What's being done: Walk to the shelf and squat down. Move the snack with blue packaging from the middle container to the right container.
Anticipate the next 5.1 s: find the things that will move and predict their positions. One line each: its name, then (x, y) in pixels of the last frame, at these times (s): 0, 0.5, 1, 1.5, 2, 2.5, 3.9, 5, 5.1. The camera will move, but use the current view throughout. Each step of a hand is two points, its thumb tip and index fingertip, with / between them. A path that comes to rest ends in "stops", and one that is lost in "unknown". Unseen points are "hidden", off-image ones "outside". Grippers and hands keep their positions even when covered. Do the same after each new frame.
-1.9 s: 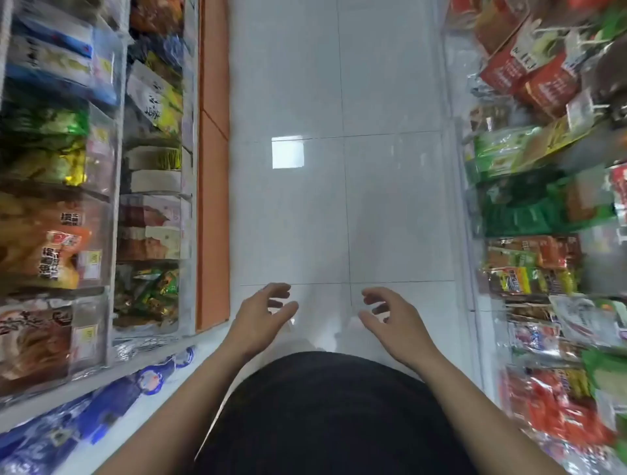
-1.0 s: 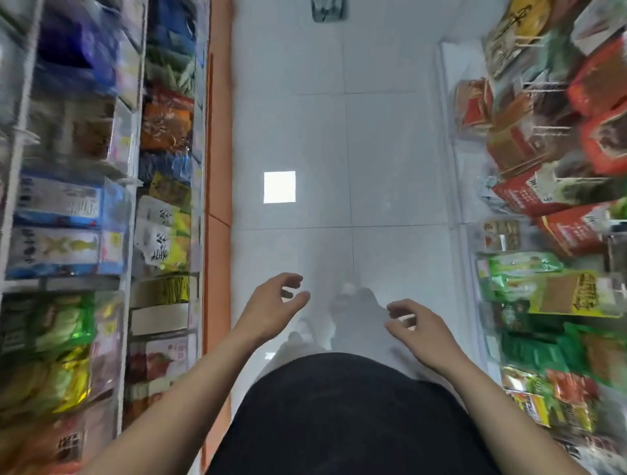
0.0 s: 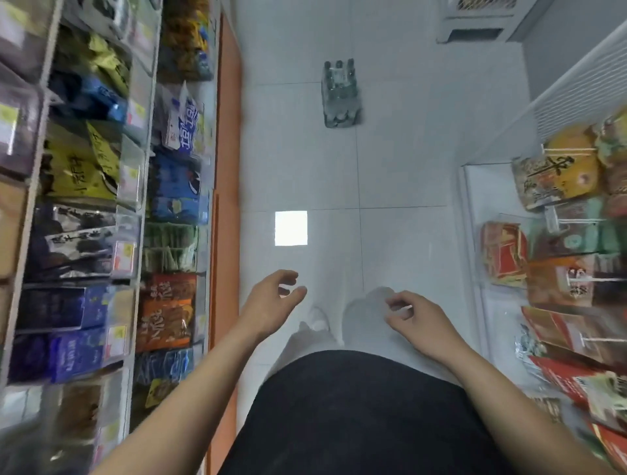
blue and green snack packet: hidden hidden hidden hidden hidden hidden (189, 17) (187, 43) (190, 41)
left hand: (304, 286)/(298, 274) (331, 130)/(326, 129) outside/(311, 7) outside outside outside (194, 15)/(182, 15) (185, 41)/(179, 38) (179, 32)/(177, 37)
right hand: (385, 315)/(384, 303) (403, 120)/(402, 114) outside outside outside outside (191, 14)/(192, 10) (173, 25)/(173, 25) (176, 24)/(176, 23)

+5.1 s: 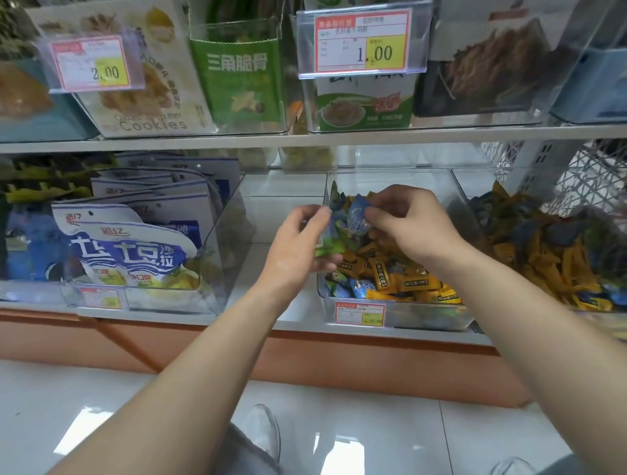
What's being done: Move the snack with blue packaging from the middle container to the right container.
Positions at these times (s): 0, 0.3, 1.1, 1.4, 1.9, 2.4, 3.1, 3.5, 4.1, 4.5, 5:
blue and green snack packet: (329, 245) (323, 238) (284, 242) (284, 244) (367, 225) (505, 223) hidden hidden hidden hidden hidden
blue and green snack packet: (359, 215) (341, 224) (301, 235) (303, 237) (384, 219) (527, 222) hidden hidden hidden hidden hidden
blue and green snack packet: (362, 288) (362, 288) (346, 270) (341, 275) (459, 229) (612, 195) hidden hidden hidden hidden hidden
blue and green snack packet: hidden hidden hidden hidden hidden hidden hidden hidden (330, 237) (286, 246) (315, 234)
left hand: (329, 213)/(328, 213) (353, 231)/(336, 215) (306, 239)/(298, 222) (309, 240)/(302, 225) (402, 224)/(396, 200) (539, 233)/(523, 202) (396, 237)/(388, 224) (333, 265)/(321, 244) (337, 239)/(330, 210) (297, 252)/(292, 224) (323, 242)/(323, 214)
right hand: (366, 209)/(367, 207) (354, 226)/(350, 221) (344, 257)/(350, 256) (322, 284)/(325, 258) (444, 224)/(447, 212) (570, 192)/(581, 181) (464, 227)/(464, 221) (337, 272)/(332, 268) (340, 222)/(339, 218) (325, 283)/(329, 281) (359, 250)/(351, 240)

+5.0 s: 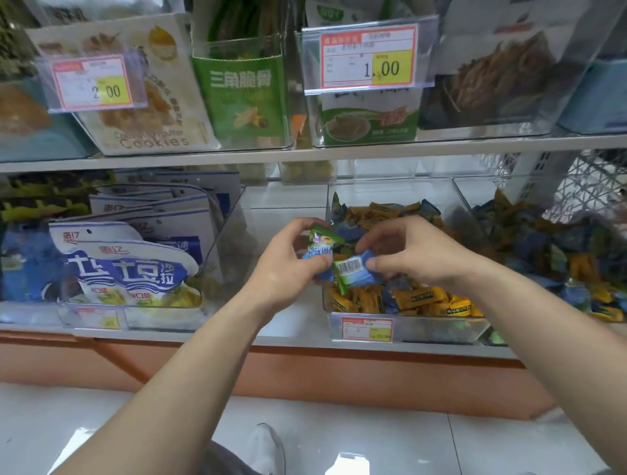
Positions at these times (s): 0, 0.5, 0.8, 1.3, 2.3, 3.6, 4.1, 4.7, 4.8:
blue and green snack packet: (319, 249) (314, 269) (289, 267) (297, 268) (385, 263) hidden hidden hidden hidden
blue and green snack packet: (355, 269) (309, 248) (283, 246) (292, 244) (373, 243) hidden hidden hidden hidden
blue and green snack packet: hidden (334, 234) (345, 235) (372, 232) (444, 223) hidden hidden hidden hidden
left hand: (329, 257)/(327, 227) (327, 250)/(321, 230) (300, 245)/(291, 227) (307, 244)/(298, 226) (393, 248)/(383, 224) (400, 301)/(394, 289) (385, 283)/(399, 288) (398, 306)/(393, 293) (404, 308)/(394, 290)
right hand: (366, 264)/(357, 254) (342, 227)/(347, 220) (341, 247)/(337, 228) (390, 233)/(389, 245) (443, 223)/(445, 215) (422, 288)/(411, 265) (430, 272)/(407, 271) (408, 288)/(396, 281) (404, 287)/(398, 284)

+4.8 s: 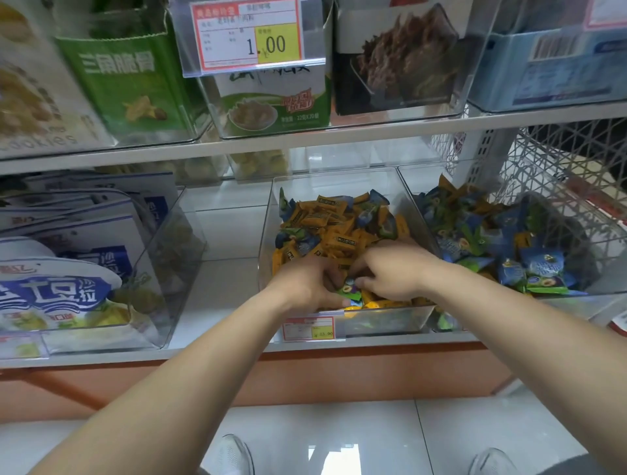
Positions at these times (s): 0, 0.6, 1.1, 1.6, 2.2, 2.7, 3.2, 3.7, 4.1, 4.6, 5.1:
blue and green snack packet: (350, 289) (350, 262) (387, 232) (453, 210) (464, 220) hidden hidden hidden hidden hidden hidden
blue and green snack packet: hidden (353, 300) (343, 247) (369, 221) (382, 189) (386, 209) (395, 201) (467, 218) hidden hidden hidden
blue and green snack packet: hidden hidden hidden hidden hidden hidden hidden hidden (415, 293) (415, 293) (401, 291)
left hand: (351, 303)/(341, 285) (349, 302)/(346, 282) (327, 238)/(337, 228) (363, 226)/(369, 216) (377, 188)/(391, 177) (399, 224)/(396, 203) (403, 195)/(399, 174) (427, 263)/(417, 257) (386, 267)/(385, 253) (413, 278)/(416, 277) (400, 298)/(389, 283)
right hand: (350, 281)/(346, 278) (347, 266)/(361, 255) (377, 215)/(382, 218) (450, 193)/(451, 191) (470, 215)/(465, 198) (457, 216)/(452, 207) (407, 205)/(412, 166) (469, 217)/(462, 188) (414, 239)/(412, 201) (416, 247)/(412, 203) (421, 246)/(415, 208)

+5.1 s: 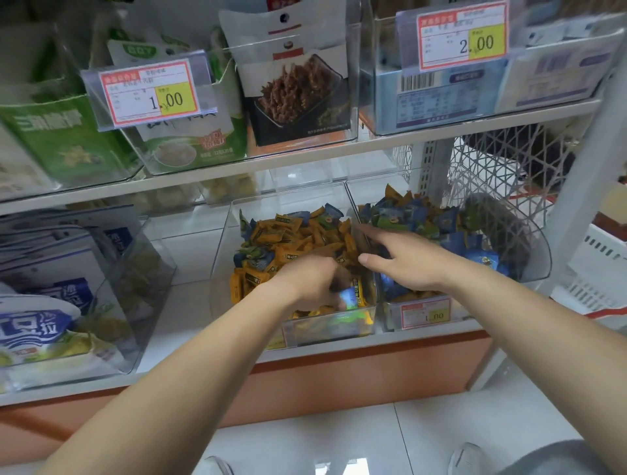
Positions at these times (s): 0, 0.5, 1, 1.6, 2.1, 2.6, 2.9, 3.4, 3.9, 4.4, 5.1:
blue and green snack packet: (348, 297) (356, 235) (389, 270) hidden hidden hidden hidden hidden hidden hidden hidden
blue and green snack packet: hidden hidden hidden (327, 306) (347, 243) (391, 252) hidden hidden hidden hidden hidden
blue and green snack packet: hidden hidden hidden hidden hidden hidden (328, 249) (384, 208) hidden hidden hidden
blue and green snack packet: hidden hidden hidden hidden hidden hidden hidden hidden (274, 256) (271, 258) (325, 237)
left hand: (347, 303)/(338, 290) (348, 252)/(343, 230) (340, 335)/(344, 315) (337, 325)/(325, 319) (326, 247)/(323, 238) (330, 258)/(328, 255) (316, 239)/(313, 238) (280, 248)/(250, 238) (289, 260)/(280, 242) (267, 239)/(274, 236) (315, 255)/(307, 221)
right hand: (358, 253)/(354, 219) (353, 231)/(349, 218) (382, 257)/(385, 246) (364, 248)/(355, 235) (350, 236)/(343, 231) (385, 250)/(390, 246) (336, 243)/(333, 214) (376, 230)/(376, 231) (316, 239)/(310, 227) (275, 241)/(271, 235) (322, 230)/(321, 216)

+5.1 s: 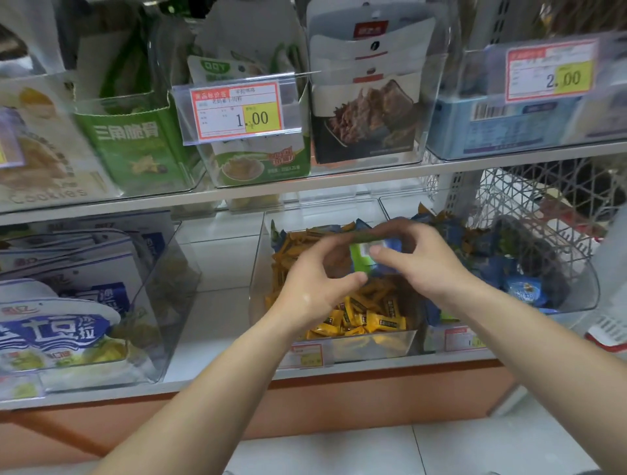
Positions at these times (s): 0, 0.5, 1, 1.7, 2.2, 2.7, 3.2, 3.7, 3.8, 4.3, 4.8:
blue and green snack packet: (373, 256) (413, 229) hidden hidden hidden hidden hidden hidden hidden hidden hidden
blue and green snack packet: hidden (305, 286) (305, 287) (237, 261) (238, 261) (251, 264) (225, 267) (223, 267) (223, 267) (228, 268) (223, 268)
blue and green snack packet: hidden hidden hidden (298, 277) (293, 263) (265, 251) (219, 249) (214, 248) (213, 248) (218, 249) (212, 248)
blue and green snack packet: hidden (276, 236) (276, 236) (276, 236) (276, 236) (276, 236) (276, 236) (278, 244) (280, 246) (288, 235) (279, 253)
left hand: (365, 273)/(355, 238) (264, 270)/(251, 240) (265, 276)/(260, 257) (236, 253)/(229, 239) (235, 254)/(227, 238) (246, 242)/(252, 236) (229, 251)/(215, 242) (223, 252)/(214, 243) (223, 251)/(214, 243) (230, 250)/(220, 245) (224, 252)/(214, 246)
right hand: (370, 248)/(369, 235) (409, 238)/(406, 229) (298, 292)/(293, 285) (299, 276)/(289, 268) (290, 264)/(297, 258) (270, 245)/(271, 236) (272, 232)/(271, 213) (273, 253)/(276, 238) (278, 247)/(277, 234) (288, 234)/(279, 223) (271, 267)/(275, 256)

